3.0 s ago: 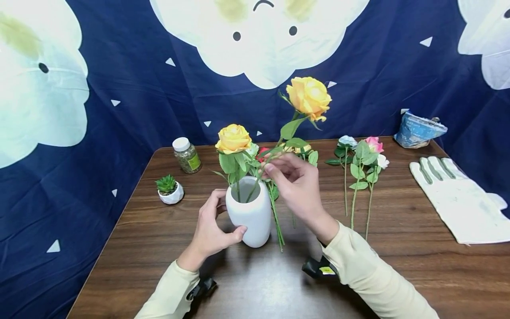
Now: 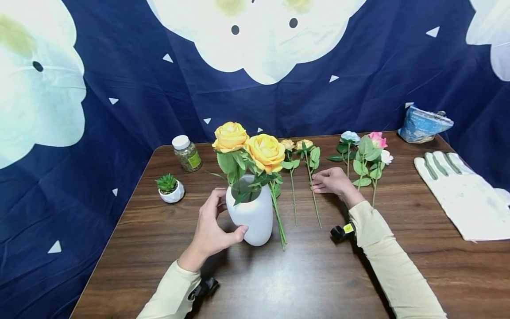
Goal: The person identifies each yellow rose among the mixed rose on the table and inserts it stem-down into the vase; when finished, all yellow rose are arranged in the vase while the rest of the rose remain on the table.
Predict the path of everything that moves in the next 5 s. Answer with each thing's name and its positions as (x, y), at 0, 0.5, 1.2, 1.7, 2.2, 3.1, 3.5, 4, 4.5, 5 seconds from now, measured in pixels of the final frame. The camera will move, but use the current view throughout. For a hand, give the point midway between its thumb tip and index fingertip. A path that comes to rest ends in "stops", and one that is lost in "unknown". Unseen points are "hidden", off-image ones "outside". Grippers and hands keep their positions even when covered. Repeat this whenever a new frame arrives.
yellow rose: (309, 171) (311, 172) (323, 160) (331, 156) (346, 150) (363, 146) (371, 142) (376, 137) (388, 127) (392, 125)
right hand: (306, 178) (306, 181) (310, 169) (315, 164) (325, 156) (342, 148) (345, 142) (349, 138) (354, 131) (357, 131)

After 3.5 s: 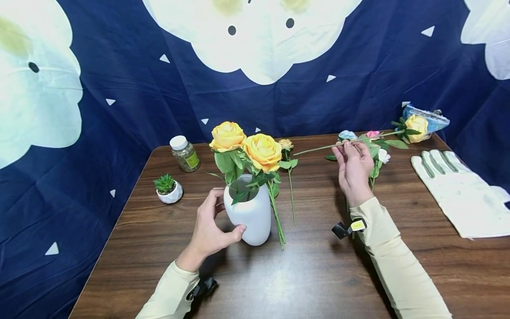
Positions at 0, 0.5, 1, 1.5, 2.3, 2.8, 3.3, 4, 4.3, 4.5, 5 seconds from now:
yellow rose: (365, 140) (369, 134) (380, 124) (385, 122) (388, 122) (386, 124) (382, 126) (380, 128) (374, 132) (370, 134) (350, 145)
right hand: (342, 141) (346, 138) (351, 130) (354, 130) (343, 138) (334, 146) (325, 151) (312, 158) (303, 165) (298, 168) (282, 175)

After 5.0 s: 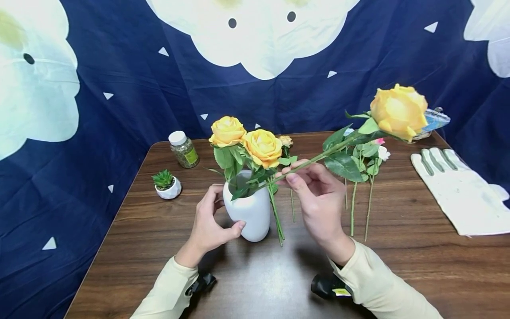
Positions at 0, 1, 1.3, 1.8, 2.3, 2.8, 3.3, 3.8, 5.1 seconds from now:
yellow rose: (351, 142) (271, 147) (273, 162) (269, 164) stops
yellow rose: (288, 161) (288, 161) (288, 161) (288, 161) (288, 161) (288, 161) (288, 161) (288, 161) (287, 175)
right hand: (282, 172) (251, 181) (253, 185) (290, 164) (304, 156) (295, 164) (290, 168) (286, 170) (284, 174)

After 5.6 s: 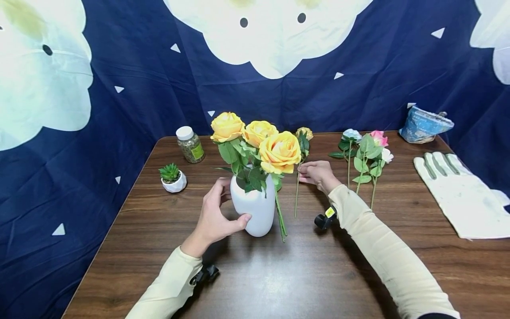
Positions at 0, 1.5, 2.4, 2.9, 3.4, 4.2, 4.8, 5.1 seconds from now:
yellow rose: (300, 161) (325, 154) (346, 150) (356, 146) (370, 132) (396, 121) (399, 125) (397, 126)
right hand: (293, 169) (312, 160) (331, 152) (342, 148) (349, 137) (369, 126) (370, 132) (364, 135)

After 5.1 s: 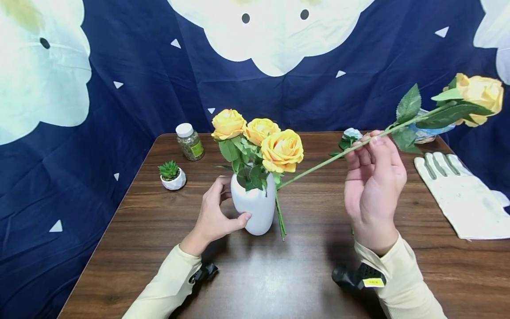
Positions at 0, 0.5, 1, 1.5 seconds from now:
yellow rose: (402, 126) (400, 144) (361, 202) (269, 152)
right hand: (367, 135) (337, 153) (291, 184) (255, 167)

